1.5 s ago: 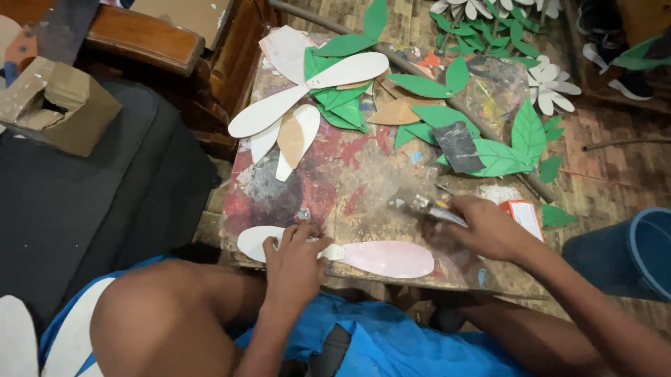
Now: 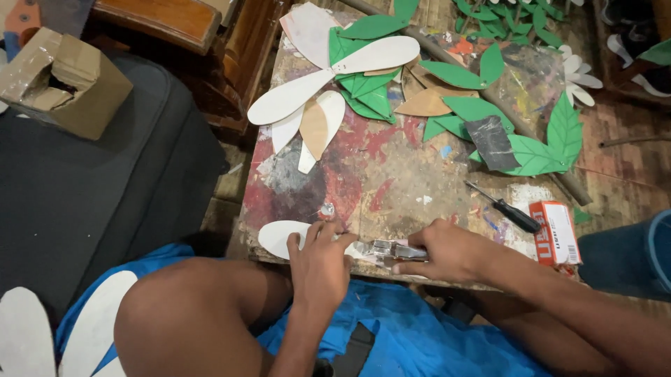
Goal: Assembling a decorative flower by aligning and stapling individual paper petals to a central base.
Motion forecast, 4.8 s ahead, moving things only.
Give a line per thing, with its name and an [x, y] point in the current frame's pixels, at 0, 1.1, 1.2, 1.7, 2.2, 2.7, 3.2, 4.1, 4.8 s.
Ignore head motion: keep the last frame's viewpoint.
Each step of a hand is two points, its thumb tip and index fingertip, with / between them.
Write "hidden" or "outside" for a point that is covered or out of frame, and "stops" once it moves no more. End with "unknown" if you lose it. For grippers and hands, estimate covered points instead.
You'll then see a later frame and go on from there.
metal staple gun: [396, 251] [415, 247] [436, 239] [481, 226] [485, 234] stops
pink and white petal pair: [354, 249] [357, 249] [359, 250] [361, 257] [376, 231] [379, 221] [383, 215] stops
single petal, white with a salmon side: [324, 128] [324, 128] [324, 128] [324, 128] [324, 128] [324, 128] [335, 130] [355, 145] [349, 133]
left hand: [344, 257]/[353, 240] [352, 256]/[355, 236] [360, 259]/[359, 237] [361, 261]/[363, 251] [389, 233]/[386, 225] [383, 212]/[384, 206] [335, 166]/[321, 171] [379, 182]/[354, 160] [342, 81]/[328, 68]
right hand: [393, 272]/[424, 263] [408, 263]/[428, 259] [431, 254]/[444, 251] [477, 245]/[503, 241] [459, 251]/[486, 232] [457, 250]/[483, 229] [456, 246]/[482, 226] [454, 246]/[479, 230] [452, 245]/[480, 220]

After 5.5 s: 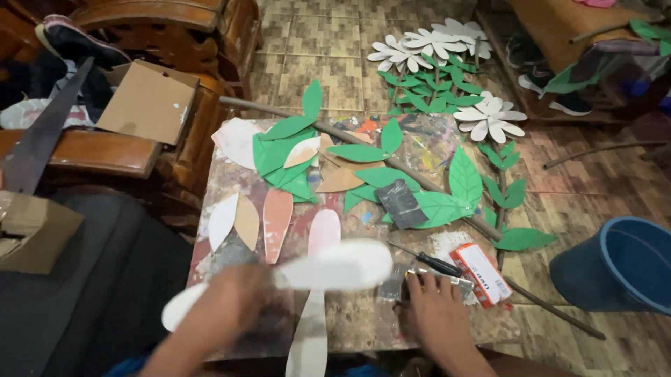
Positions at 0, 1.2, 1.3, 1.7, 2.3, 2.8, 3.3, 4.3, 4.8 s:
metal staple gun: [421, 286] [390, 252] [389, 250] [383, 255] [378, 239] [380, 238] [377, 240] [362, 273] [375, 274]
pink and white petal pair: [317, 293] [317, 293] [317, 293] [323, 311] stops
white petal pair: [270, 279] [319, 299] [319, 295] [324, 310] stops
left hand: [257, 298]/[269, 279] [314, 303]/[316, 287] [316, 303]/[318, 284] [324, 323]/[321, 303] [310, 317]/[313, 301] [311, 316]/[313, 303] [312, 319]/[313, 299] [313, 323]/[313, 303] [312, 320]/[319, 308]
right hand: [402, 310]/[412, 280] [403, 282]/[410, 259] [402, 279]/[407, 258] [380, 288]/[386, 283] [391, 266]/[391, 256] [392, 267]/[391, 253] [372, 267]/[375, 232] [365, 292]/[372, 270] [379, 291]/[388, 281]

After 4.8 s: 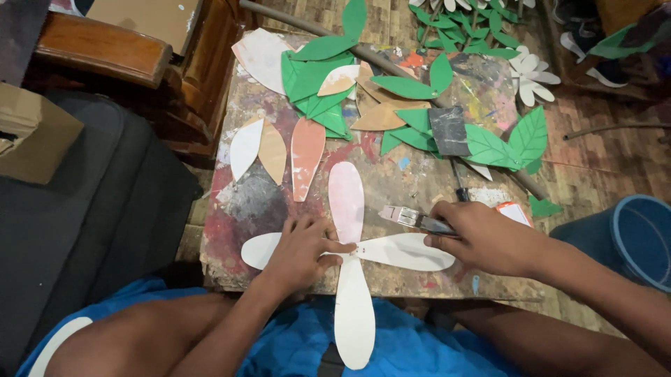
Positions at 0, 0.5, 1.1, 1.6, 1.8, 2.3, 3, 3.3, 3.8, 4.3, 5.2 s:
metal staple gun: [419, 220] [439, 247] [428, 258] [386, 233] [379, 234] [369, 234] [362, 233] [364, 237] [375, 229] [488, 317] [401, 282]
pink and white petal pair: [350, 251] [351, 251] [352, 250] [352, 249] [349, 251] [348, 251] [346, 247] [348, 248] [348, 247] [357, 254] [367, 266]
white petal pair: [352, 250] [354, 250] [355, 249] [351, 248] [349, 248] [348, 248] [345, 246] [346, 247] [349, 246] [357, 253] [370, 265]
left hand: [343, 260]/[350, 249] [351, 250]/[355, 249] [350, 251]/[354, 250] [343, 260]/[345, 245] [351, 259]/[344, 244] [349, 257]/[339, 243] [351, 255]/[331, 242] [348, 257]/[332, 243] [348, 258]/[331, 241] [355, 270]/[342, 247] [361, 270]/[377, 249]
right hand: [431, 237]/[438, 228] [447, 265]/[452, 250] [434, 279]/[440, 267] [404, 220]/[399, 214] [391, 212]/[391, 214] [384, 213]/[384, 209] [367, 232]/[371, 207] [362, 211]/[378, 208] [390, 222]/[392, 202] [486, 332]/[488, 342] [407, 300]/[408, 276]

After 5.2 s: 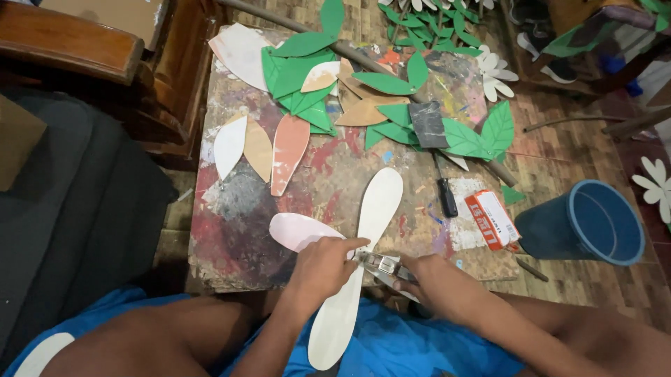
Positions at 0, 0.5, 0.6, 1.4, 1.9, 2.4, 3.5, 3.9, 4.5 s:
metal staple gun: [390, 270] [376, 261] [373, 258] [517, 267] [534, 228] [491, 222] [503, 221] stops
pink and white petal pair: [359, 257] [356, 253] [356, 253] [362, 255] [365, 255] [364, 255] [306, 251] [328, 202] [343, 208]
white petal pair: [362, 256] [359, 254] [359, 254] [363, 255] [365, 253] [366, 253] [306, 249] [328, 201] [343, 205]
black-handled screwdriver: [443, 185] [443, 185] [443, 185] [443, 185] [443, 185] [443, 185] [457, 175] [488, 200] [411, 266]
left hand: [353, 261]/[367, 240] [351, 261]/[365, 240] [351, 261]/[365, 240] [363, 257]/[364, 227] [366, 255]/[361, 226] [356, 267]/[362, 228] [301, 263]/[292, 243] [333, 225]/[329, 217] [345, 226]/[337, 212]
right hand: [398, 287]/[397, 264] [392, 283]/[405, 267] [390, 282]/[403, 265] [481, 270]/[491, 263] [442, 257]/[458, 253] [414, 256]/[430, 234] [441, 203]/[452, 196] [489, 194]/[481, 211] [398, 294]/[396, 259]

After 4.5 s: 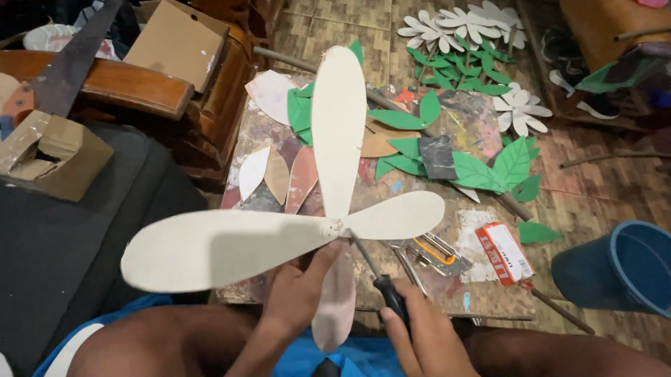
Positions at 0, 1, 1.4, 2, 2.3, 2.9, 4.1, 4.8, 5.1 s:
pink and white petal pair: [337, 230] [340, 237] [355, 247] [380, 263] [381, 262] [386, 282] [370, 274] [352, 255] [324, 238]
white petal pair: [337, 227] [338, 235] [354, 245] [379, 261] [380, 260] [385, 280] [370, 272] [352, 254] [322, 236]
black-handled screwdriver: [382, 283] [391, 286] [469, 306] [496, 345] [530, 340] [457, 327] [496, 286] [413, 323] [385, 305]
left hand: [334, 246]/[333, 234] [333, 254]/[333, 243] [351, 258]/[342, 242] [369, 275]/[370, 261] [369, 271]/[370, 261] [367, 291]/[367, 262] [372, 272]/[362, 249] [352, 254]/[341, 247] [323, 240]/[311, 231]
right hand: [386, 316]/[388, 283] [398, 313]/[409, 279] [427, 295]/[426, 269] [457, 349]/[469, 290] [476, 335]/[491, 289] [423, 302]/[418, 276] [460, 284]/[440, 275] [395, 327]/[391, 316] [380, 319]/[392, 320]

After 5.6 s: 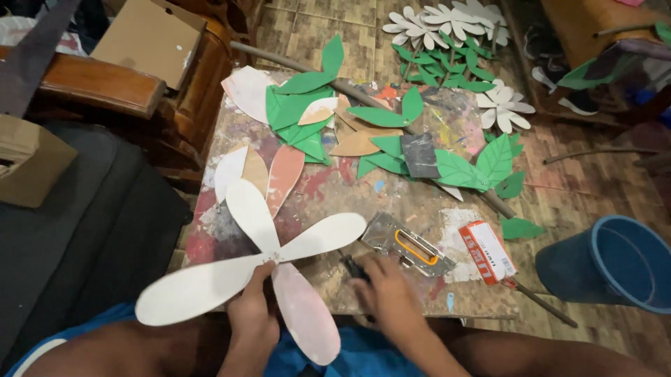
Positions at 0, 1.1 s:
metal staple gun: [409, 247] [336, 305]
pink and white petal pair: [276, 259] [179, 232]
white petal pair: [274, 257] [177, 230]
black-handled screwdriver: [355, 272] [348, 258]
left hand: [274, 263]/[262, 261] [170, 240]/[147, 240]
right hand: [356, 283]/[363, 265] [367, 287]/[355, 282]

